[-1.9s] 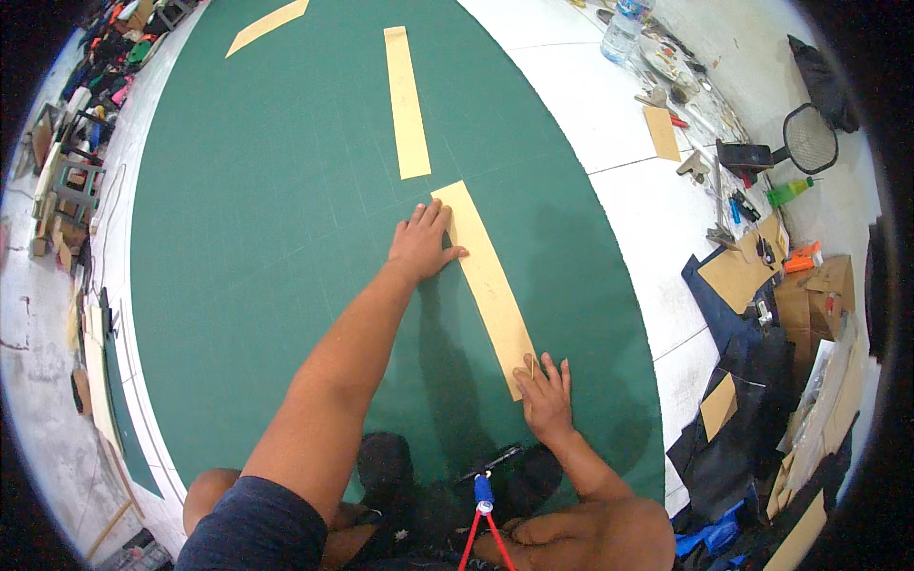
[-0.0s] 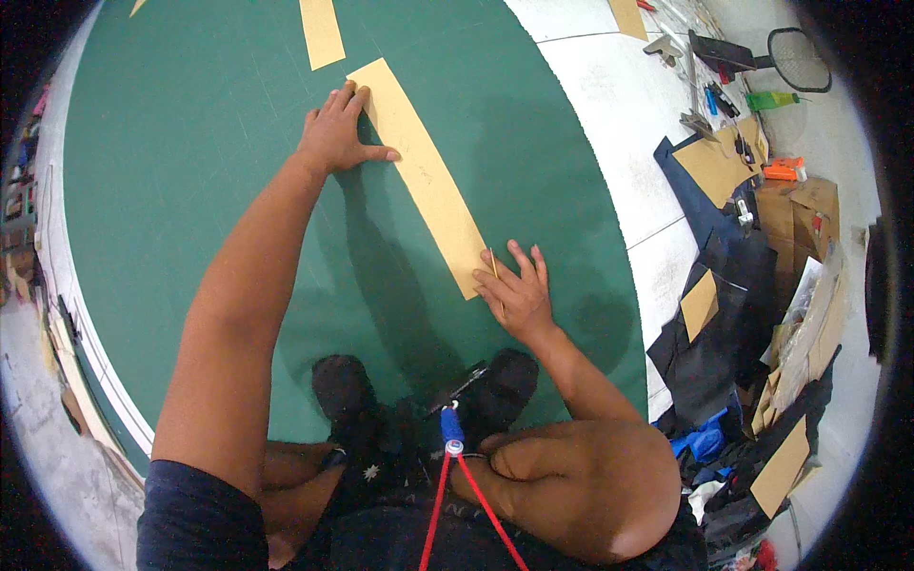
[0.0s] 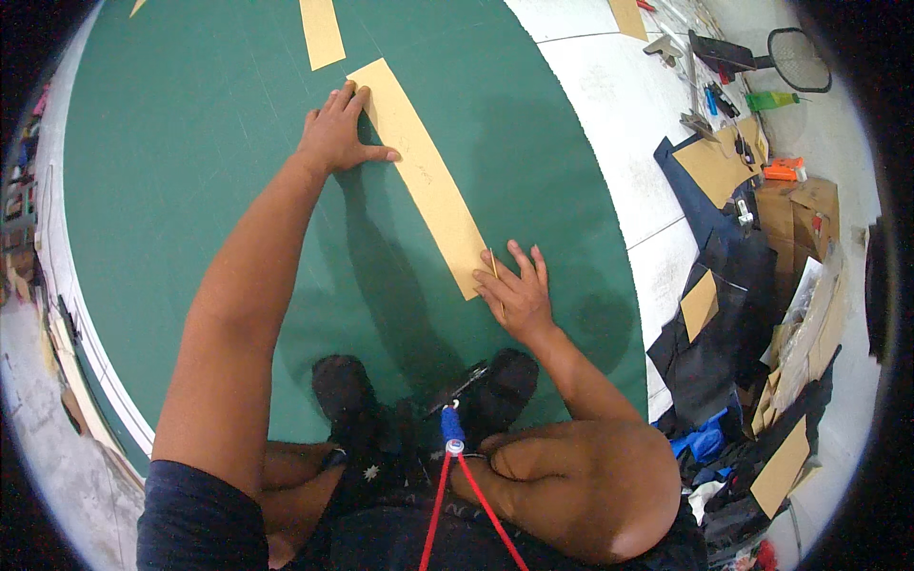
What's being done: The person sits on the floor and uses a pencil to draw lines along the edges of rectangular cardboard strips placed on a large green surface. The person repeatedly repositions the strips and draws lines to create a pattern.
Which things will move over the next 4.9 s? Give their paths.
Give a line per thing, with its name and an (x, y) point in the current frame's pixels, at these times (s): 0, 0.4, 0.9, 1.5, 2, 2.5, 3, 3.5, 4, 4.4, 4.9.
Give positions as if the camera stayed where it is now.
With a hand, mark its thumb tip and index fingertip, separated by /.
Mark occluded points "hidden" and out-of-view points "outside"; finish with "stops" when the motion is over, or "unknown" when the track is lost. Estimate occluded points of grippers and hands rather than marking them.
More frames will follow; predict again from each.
thin yellow pencil: (496, 268) (498, 267) (499, 267) (501, 268) (500, 268) (500, 271) (502, 269) (492, 268) (499, 271) (502, 153) (397, 50)
right hand: (483, 289)/(479, 273) (484, 284)/(480, 269) (485, 284)/(480, 270) (487, 284)/(481, 270) (486, 284)/(481, 270) (487, 284)/(482, 272) (488, 286)/(484, 272) (482, 284)/(477, 270) (486, 286)/(482, 272) (489, 152)/(487, 130) (394, 51)/(394, 48)

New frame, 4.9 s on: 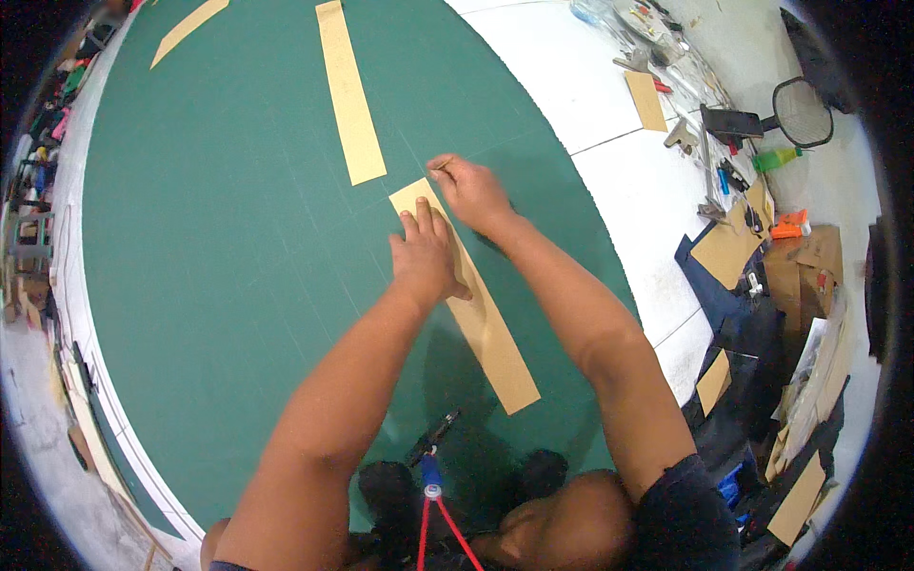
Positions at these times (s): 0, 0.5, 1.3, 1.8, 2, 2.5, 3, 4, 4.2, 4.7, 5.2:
thin yellow pencil: (437, 170) hidden hidden hidden (527, 380) (513, 376) (531, 381) hidden hidden (574, 355) (538, 383)
left hand: (460, 299)/(431, 211) (463, 299)/(433, 210) (454, 293)/(439, 200) (449, 294)/(433, 197) (444, 292)/(428, 195) (446, 282)/(437, 207) (504, 394)/(489, 331) (504, 395)/(493, 322) (506, 393)/(494, 319) (480, 349)/(463, 286) (527, 320)/(484, 309)
right hand: (435, 172)/(434, 166) (441, 195)/(435, 185) (510, 345)/(501, 331) (526, 381)/(517, 371) (530, 391)/(525, 375) (514, 398)/(509, 384) (522, 390)/(519, 373) (542, 396)/(532, 390) (540, 391)/(533, 385) (571, 361)/(563, 355) (520, 407)/(517, 386)

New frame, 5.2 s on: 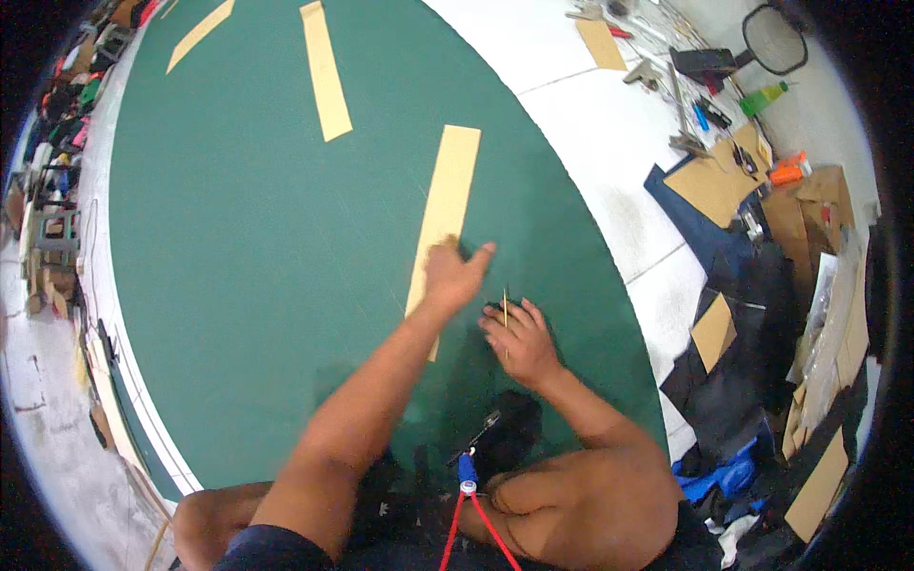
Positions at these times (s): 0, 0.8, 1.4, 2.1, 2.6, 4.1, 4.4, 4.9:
tan rectangular cardboard strip: (443, 228) (463, 214) (456, 203) (456, 202) (460, 210) stops
thin yellow pencil: (506, 317) (525, 298) (520, 286) (519, 284) (521, 282) (530, 296) stops
left hand: (489, 251)/(453, 247) (475, 218)/(444, 192) (425, 181)/(400, 143) (425, 179)/(400, 140) (425, 180)/(398, 136) (430, 203)/(395, 136) (430, 205)/(395, 136) (448, 196)/(419, 137)
right hand: (488, 342)/(484, 320) (504, 324)/(501, 305) (498, 315)/(496, 294) (498, 313)/(496, 292) (502, 311)/(499, 288) (510, 318)/(504, 300) (509, 320)/(504, 300) (514, 315)/(509, 297)

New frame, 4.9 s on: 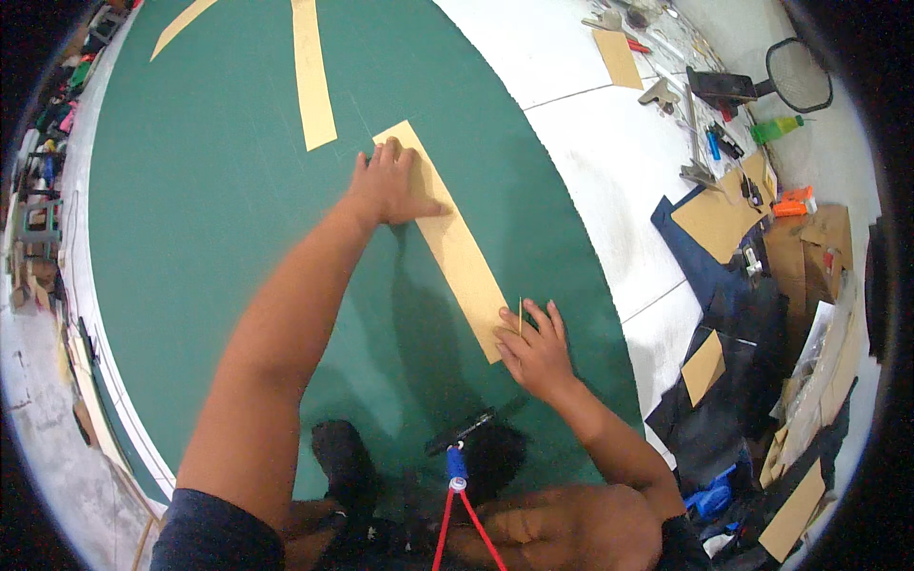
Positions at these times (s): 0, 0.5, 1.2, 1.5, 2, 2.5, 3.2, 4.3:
thin yellow pencil: (521, 321) (455, 147) (420, 118) hidden hidden hidden (493, 300) (529, 276)
left hand: (438, 217)/(409, 147) (432, 225)/(407, 145) (436, 225)/(412, 145) (433, 225)/(409, 144) (433, 225)/(415, 137) (431, 224)/(416, 134) (424, 212)/(410, 132) (488, 339)/(466, 244)
right hand: (503, 347)/(498, 328) (448, 147)/(444, 140) (419, 123)/(417, 118) (440, 166)/(433, 160) (466, 217)/(453, 206) (494, 283)/(483, 269) (496, 330)/(486, 316) (516, 280)/(510, 265)

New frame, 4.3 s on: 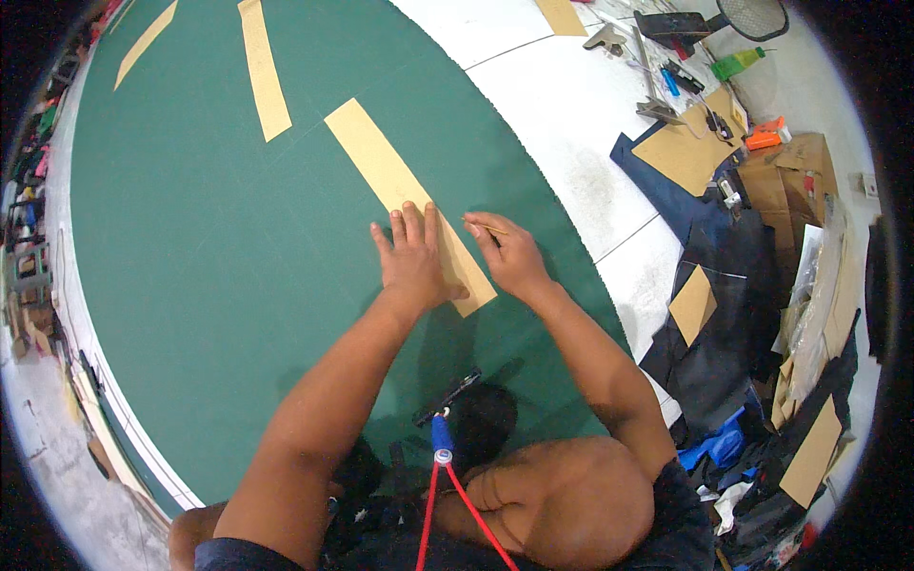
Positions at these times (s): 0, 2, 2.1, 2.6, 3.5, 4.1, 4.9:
tan rectangular cardboard strip: (410, 201) (410, 201) (410, 201) (410, 201) (440, 193) (437, 184) (433, 181)
thin yellow pencil: (487, 227) hidden hidden (456, 168) (479, 265) (494, 247) (489, 241)
left hand: (459, 298)/(423, 207) (456, 296)/(425, 206) (454, 297)/(421, 208) (450, 286)/(418, 204) (427, 206)/(406, 193) (399, 152)/(368, 114) (394, 149)/(363, 114)
right hand: (474, 232)/(467, 219) (500, 296)/(492, 288) (476, 264)/(469, 256) (453, 171)/(444, 162) (472, 280)/(461, 260) (484, 262)/(471, 247) (484, 260)/(469, 244)

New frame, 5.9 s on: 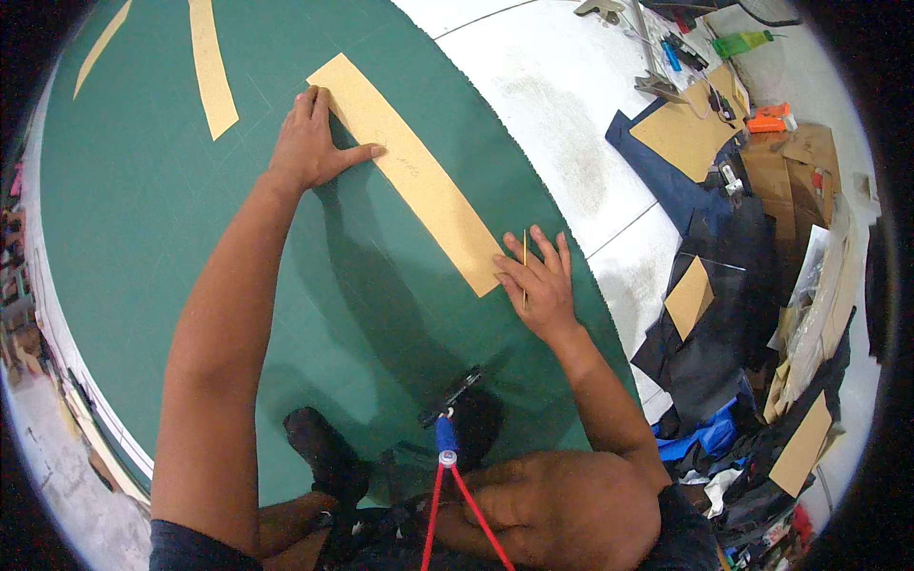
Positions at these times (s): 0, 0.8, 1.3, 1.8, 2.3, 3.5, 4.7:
thin yellow pencil: (526, 258) (520, 267) (521, 268) (527, 260) (393, 64) hidden (546, 277)
left hand: (378, 152)/(318, 89) (376, 156)/(318, 88) (377, 159)/(338, 84) (389, 160)/(345, 86) (389, 166)/(347, 83) (386, 166)/(359, 76) (375, 162)/(352, 71)
right hand: (500, 278)/(498, 259) (499, 283)/(497, 271) (498, 282)/(496, 270) (511, 269)/(504, 254) (386, 64)/(383, 62) (419, 141)/(408, 131) (529, 296)/(522, 273)

